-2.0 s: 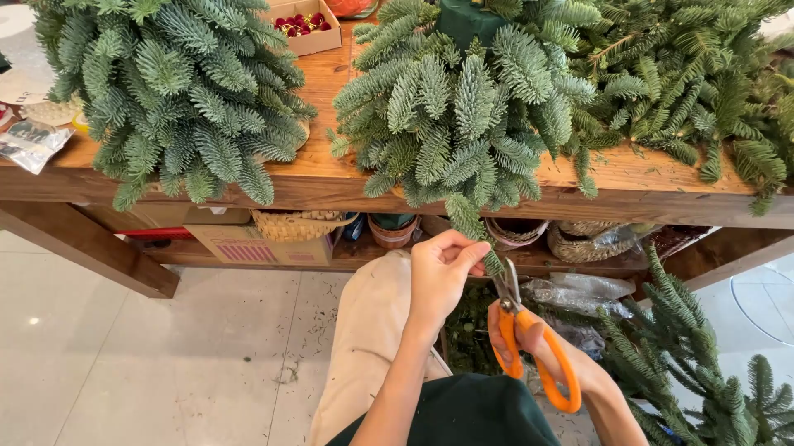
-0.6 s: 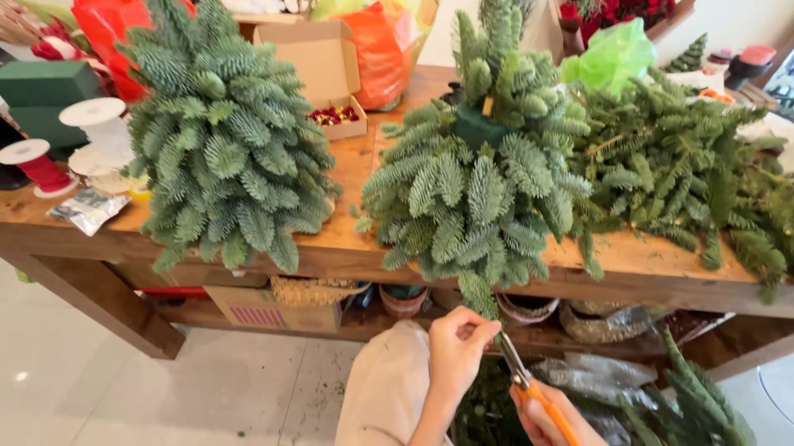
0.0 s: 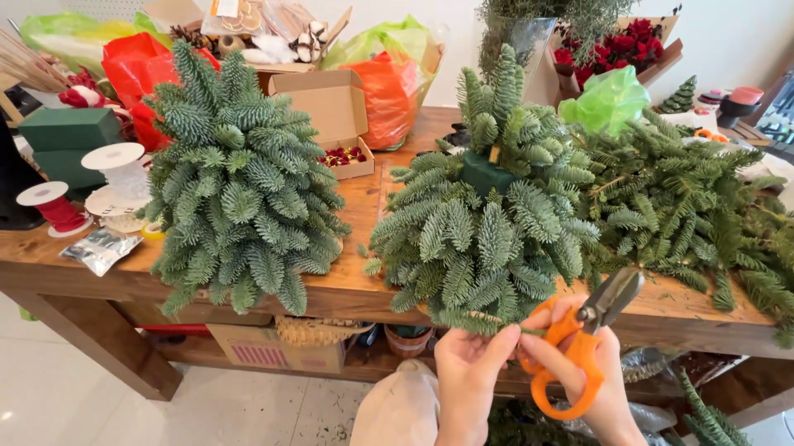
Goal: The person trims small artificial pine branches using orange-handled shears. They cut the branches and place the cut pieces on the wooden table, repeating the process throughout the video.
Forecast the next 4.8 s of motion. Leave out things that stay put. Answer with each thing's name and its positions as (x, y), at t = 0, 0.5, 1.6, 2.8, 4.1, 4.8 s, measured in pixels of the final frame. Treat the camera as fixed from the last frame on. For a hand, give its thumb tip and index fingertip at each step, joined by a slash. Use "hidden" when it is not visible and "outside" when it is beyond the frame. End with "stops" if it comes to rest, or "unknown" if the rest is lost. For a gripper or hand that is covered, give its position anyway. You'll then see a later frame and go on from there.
orange-handled shears: (578, 330) (614, 297) (637, 341) (652, 346) (638, 344) (645, 345)
small pine sprig: (478, 322) (486, 299) hidden hidden hidden hidden
left hand: (515, 329)/(510, 329) (521, 301)/(524, 291) (462, 185)/(456, 190) (456, 184)/(448, 181) (469, 169)/(462, 174) (462, 183)/(451, 175)
right hand: (525, 341)/(545, 322) (550, 298)/(582, 286) (588, 332)/(609, 330) (604, 335)/(623, 336) (592, 331)/(608, 332) (599, 332)/(616, 334)

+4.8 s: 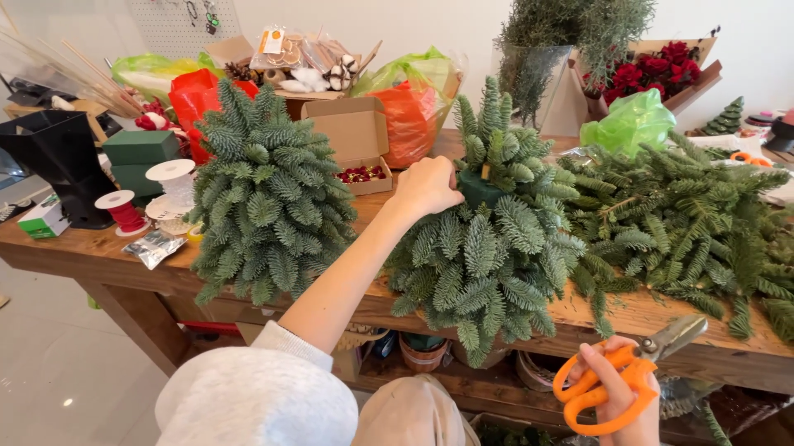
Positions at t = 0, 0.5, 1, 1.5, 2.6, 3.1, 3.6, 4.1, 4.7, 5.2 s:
orange-handled shears: (630, 359) (631, 359) (638, 366) (609, 348) (607, 222) (725, 237) (696, 354) (610, 374) (576, 370) (576, 371)
forked dark green pine sprig: hidden hidden hidden hidden hidden (684, 239) (605, 364) (508, 316) (505, 319) (527, 326)
left hand: (460, 198)/(451, 191) (454, 195)/(446, 194) (467, 193)/(455, 202) (457, 193)/(457, 199) (383, 248)/(392, 245) (415, 260)/(427, 251) (600, 386)/(593, 358) (510, 334)/(488, 346) (513, 345)/(504, 354) (525, 371)/(518, 336)
right hand: (586, 344)/(603, 347) (581, 348)/(599, 350) (591, 347)/(609, 351) (564, 338)/(574, 344) (589, 217)/(616, 226) (686, 228)/(706, 227) (640, 373)/(662, 366) (609, 364)/(572, 375) (539, 364)/(541, 355) (539, 361)/(538, 352)

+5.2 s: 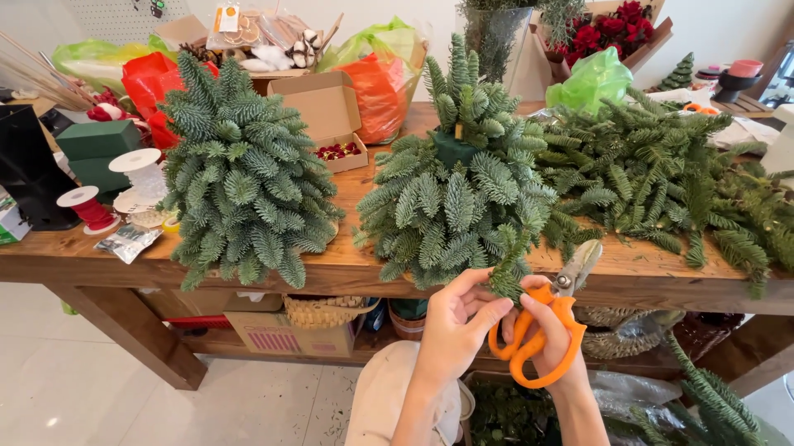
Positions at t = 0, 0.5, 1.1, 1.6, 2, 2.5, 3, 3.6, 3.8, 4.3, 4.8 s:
orange-handled shears: (553, 300) (556, 303) (549, 305) (550, 302) (550, 303) (623, 298) (598, 200) (654, 225) (670, 232) (609, 219) (626, 193)
forked dark green pine sprig: (507, 265) (503, 271) (508, 279) (510, 278) (509, 278) (597, 241) hidden hidden hidden hidden hidden
short pine cutting: hidden hidden hidden hidden hidden hidden hidden (605, 212) (621, 247) hidden hidden
left hand: (509, 302)/(500, 274) (495, 290)/(496, 260) (492, 290)/(501, 272) (495, 292)/(500, 274) (497, 292)/(499, 275) (473, 283)/(474, 265) (449, 280)/(457, 268) (472, 289)/(483, 285) (492, 297)/(501, 292) (568, 328)/(577, 320) (541, 314)/(550, 312)
right hand: (521, 296)/(519, 289) (513, 308)/(523, 300) (512, 303)/(514, 322) (511, 303)/(513, 305) (511, 303)/(514, 305) (599, 272)/(602, 283) (582, 197)/(587, 211) (617, 231)/(636, 230) (627, 228)/(653, 232) (579, 214)/(590, 196) (622, 191)/(617, 190)

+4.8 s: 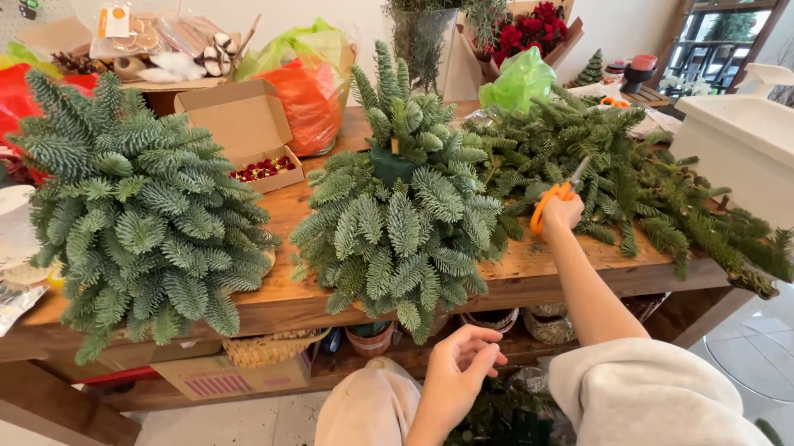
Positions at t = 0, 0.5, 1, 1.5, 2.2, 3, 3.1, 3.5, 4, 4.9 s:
orange-handled shears: (562, 193) (645, 153) (633, 228) (526, 435) (537, 392) (548, 250) (558, 266) (579, 388) (565, 391) (561, 389)
blue-green pine sprig: hidden (611, 153) (546, 252) (454, 292) (467, 301) (515, 183) (521, 189) (524, 272) (516, 285) (519, 299)
left hand: (496, 345)/(505, 339) (516, 325)/(522, 313) (568, 286)/(545, 263) (496, 300)/(477, 324) (511, 312)/(488, 348) (532, 197)/(521, 198) (544, 212)/(536, 215) (542, 300)/(541, 302) (529, 317)/(522, 323) (534, 329)/(529, 334)
right hand: (558, 192)/(554, 191) (602, 152)/(624, 150) (580, 238)/(599, 241) (511, 434)/(493, 436) (527, 378)/(517, 409) (539, 228)/(530, 263) (560, 240)/(535, 271) (576, 396)/(550, 391) (551, 414)/(561, 409) (548, 407)/(564, 422)

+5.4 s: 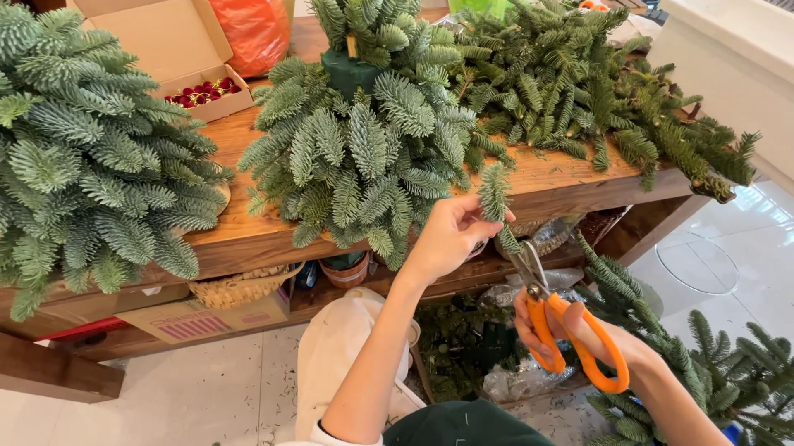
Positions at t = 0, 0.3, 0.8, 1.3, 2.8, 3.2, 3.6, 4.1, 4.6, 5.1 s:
orange-handled shears: (546, 304) (545, 303) (544, 299) (540, 298) (565, 273) (539, 265) (517, 247) (525, 212) (514, 209) (570, 214)
blue-green pine sprig: (495, 196) (497, 196) (500, 199) (495, 200) (465, 208) (447, 231) (375, 235) (414, 261) (437, 232) (265, 127)
left hand: (502, 224)/(513, 216) (505, 225)/(515, 217) (507, 225)/(517, 220) (504, 226)/(513, 219) (488, 231)/(485, 225) (479, 243)/(467, 260) (417, 242)/(415, 233) (346, 222)/(347, 201) (440, 240)/(438, 230) (358, 89)/(327, 77)
right hand: (571, 303)/(540, 336) (564, 305)/(536, 331) (557, 300)/(535, 328) (557, 296)/(537, 326) (515, 277)/(535, 274) (494, 266)/(521, 265) (482, 247)/(495, 255) (473, 227)/(495, 223) (464, 214)/(485, 212) (517, 213)/(533, 212)

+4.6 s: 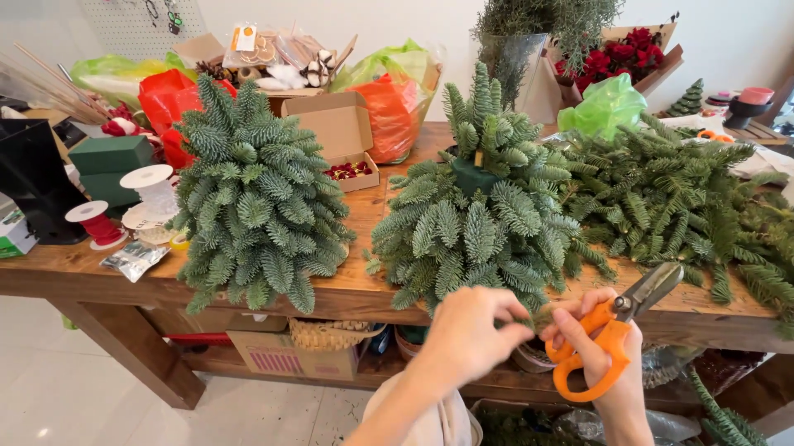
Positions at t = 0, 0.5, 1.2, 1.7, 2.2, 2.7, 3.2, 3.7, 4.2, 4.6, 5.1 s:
orange-handled shears: (610, 318) (673, 337) (686, 342) (664, 339) (656, 338) (655, 337) (651, 340) (650, 339) (644, 341) (618, 343) (551, 351)
blue-green pine sprig: (531, 322) (402, 209) (413, 187) hidden hidden hidden hidden (438, 107) (439, 131) (439, 152) (440, 181)
left hand: (534, 329)/(533, 320) (477, 191)/(455, 179) (480, 189)/(464, 190) (474, 180)/(458, 182) (467, 173)/(462, 164) (459, 170)/(455, 158) (470, 178)/(466, 167) (461, 166)/(453, 132) (455, 162)/(444, 138) (453, 165)/(456, 156) (539, 264)/(548, 252)
right hand: (558, 312)/(580, 315) (613, 324)/(631, 326) (627, 326)/(643, 329) (612, 327)/(624, 333) (606, 327)/(618, 333) (604, 329)/(616, 334) (601, 329)/(612, 334) (600, 330)/(611, 335) (594, 331)/(606, 337) (600, 323)/(580, 333) (557, 354)/(523, 353)

